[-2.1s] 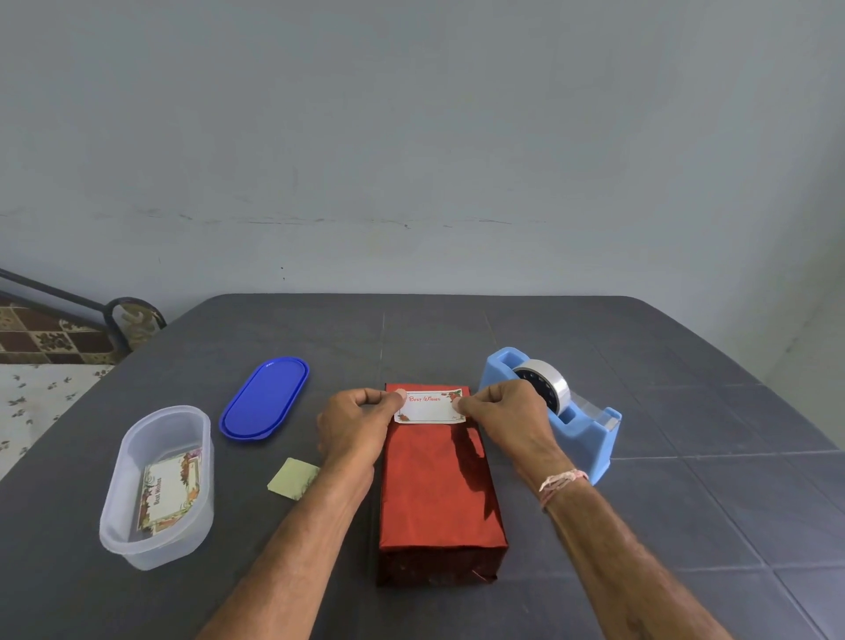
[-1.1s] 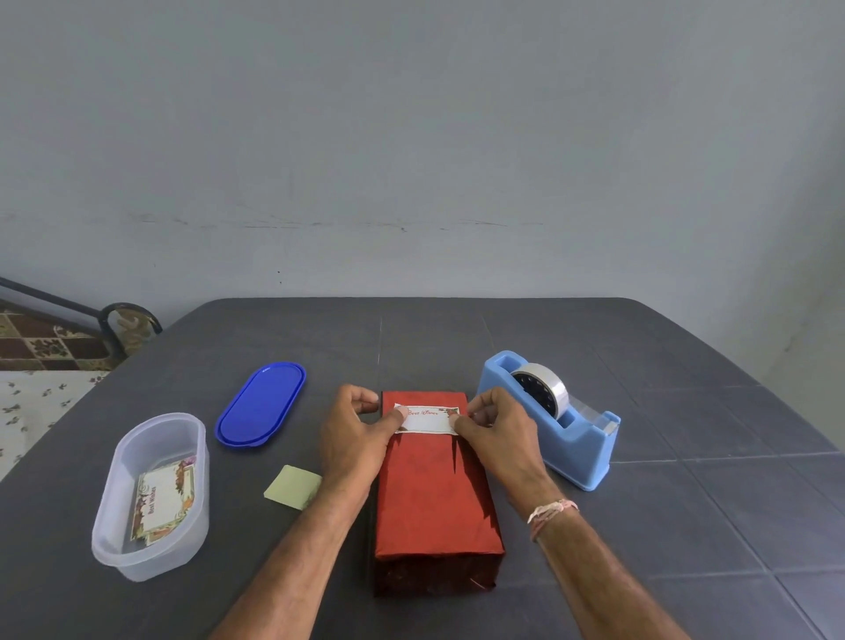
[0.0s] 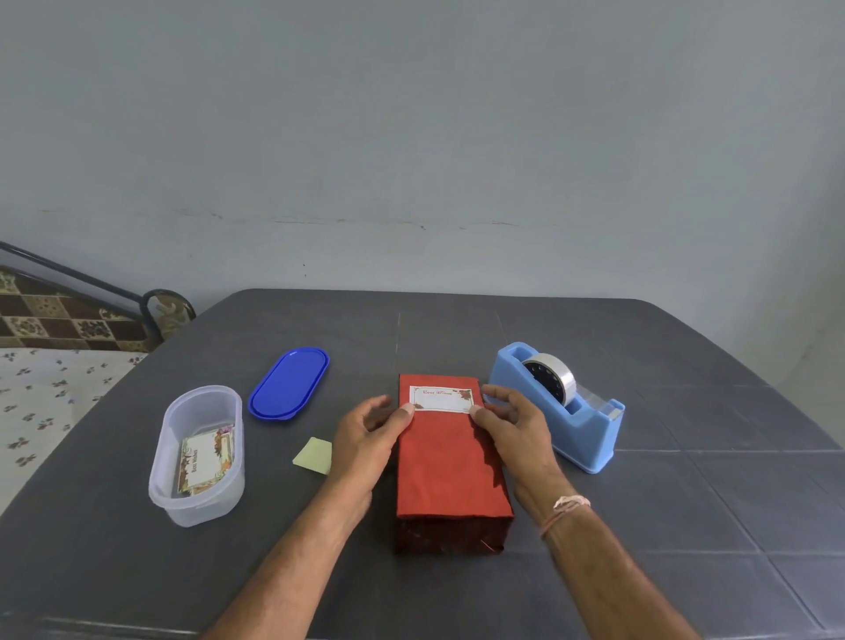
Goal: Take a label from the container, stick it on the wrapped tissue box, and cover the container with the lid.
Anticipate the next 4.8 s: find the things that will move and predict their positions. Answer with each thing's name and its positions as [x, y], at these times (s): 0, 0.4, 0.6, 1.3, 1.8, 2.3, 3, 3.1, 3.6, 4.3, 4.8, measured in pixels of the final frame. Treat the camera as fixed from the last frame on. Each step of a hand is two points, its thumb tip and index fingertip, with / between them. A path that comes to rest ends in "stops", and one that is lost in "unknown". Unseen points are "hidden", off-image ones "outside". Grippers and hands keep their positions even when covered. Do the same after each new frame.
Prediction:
white gift label: [441, 399] [436, 375] stops
clear plastic container: [198, 455] [198, 455] [198, 455] [198, 455] [193, 453] [191, 466] [182, 452] [173, 445] [184, 448] [240, 454] [231, 434]
blue oval lid: [289, 383] [289, 383] [289, 383] [289, 383] [274, 371] [212, 403] [204, 409] [201, 410] [217, 421] [248, 441] [232, 414]
left hand: [411, 403]/[397, 392] [408, 379]/[404, 376] [408, 376]/[404, 375] [205, 394]/[162, 383] [174, 429]/[171, 459] [172, 433]/[166, 460] [169, 415]/[179, 398] [161, 411]/[175, 393] [172, 405]/[182, 392] [208, 420]/[244, 422] [169, 395]/[218, 432]
right hand: [472, 407]/[481, 387] [462, 384]/[472, 379] [462, 385]/[472, 381] [296, 374]/[333, 374] [270, 386]/[305, 375] [199, 435]/[206, 400] [175, 440]/[188, 393] [176, 445]/[189, 395] [187, 466]/[205, 405] [251, 337]/[240, 380] [259, 387]/[257, 387]

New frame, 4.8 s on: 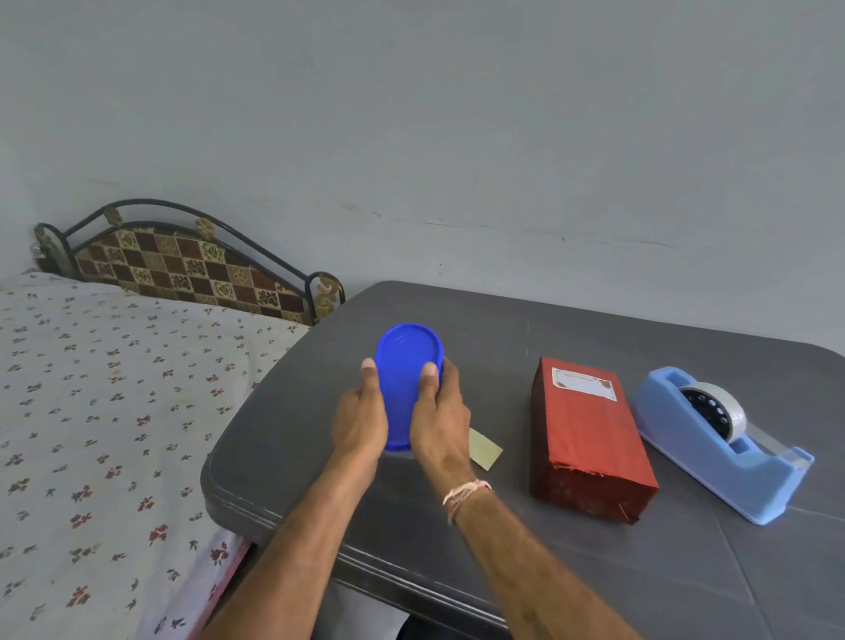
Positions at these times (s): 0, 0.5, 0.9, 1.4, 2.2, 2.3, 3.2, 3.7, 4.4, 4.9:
white gift label: [584, 384] [584, 384] [584, 384] [584, 384] [482, 313] stops
red wrapped tissue box: [590, 437] [590, 437] [590, 437] [590, 437] [478, 348] stops
clear plastic container: [407, 399] [378, 394] [374, 390] stops
blue oval lid: [407, 383] [383, 361] [379, 357] stops
light blue tape dispenser: [720, 442] [720, 442] [720, 442] [720, 442] [720, 442] [720, 442] [704, 438] outside outside outside
left hand: [366, 357]/[394, 396] [372, 349]/[367, 365] [368, 349]/[359, 356] [542, 399]/[523, 392] [470, 344]/[453, 336] [471, 341]/[453, 334] [779, 487]/[712, 435] outside outside [486, 418]/[459, 402]
right hand: [435, 363]/[426, 364] [399, 364]/[393, 362] [392, 350]/[402, 356] [593, 408]/[611, 392] [495, 352]/[496, 348] [497, 350]/[499, 349] [800, 471]/[761, 473] outside outside [528, 440]/[532, 409]

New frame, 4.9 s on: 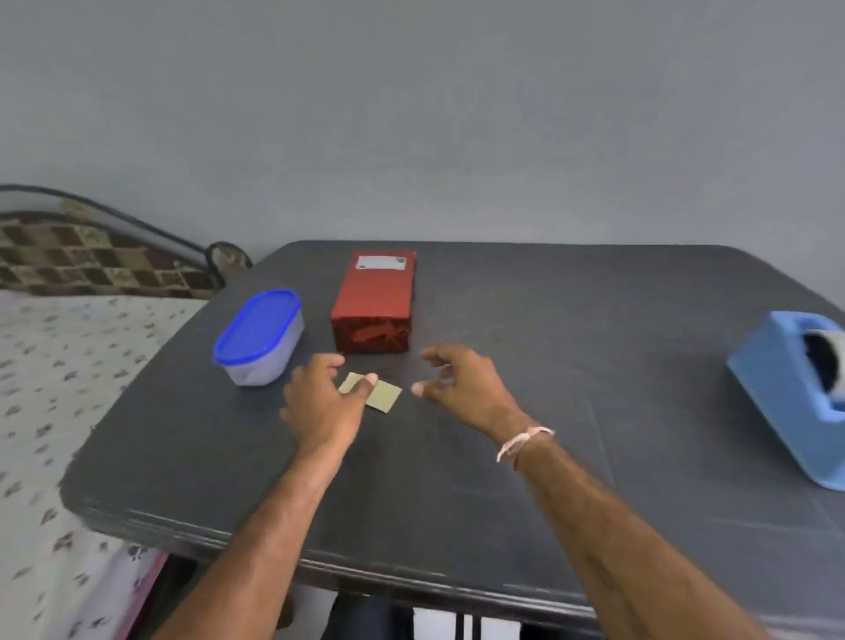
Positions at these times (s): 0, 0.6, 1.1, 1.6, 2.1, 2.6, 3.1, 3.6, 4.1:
yellow label backing paper: [374, 392] [367, 387] [404, 275] [744, 174] outside outside outside outside outside
left hand: [372, 374]/[345, 361] [366, 385]/[355, 386] [399, 267]/[394, 280] [681, 189]/[646, 187] outside outside outside outside outside
right hand: [413, 390]/[421, 356] [372, 395]/[376, 384] [413, 282]/[421, 264] [732, 197]/[704, 153] outside outside outside outside outside

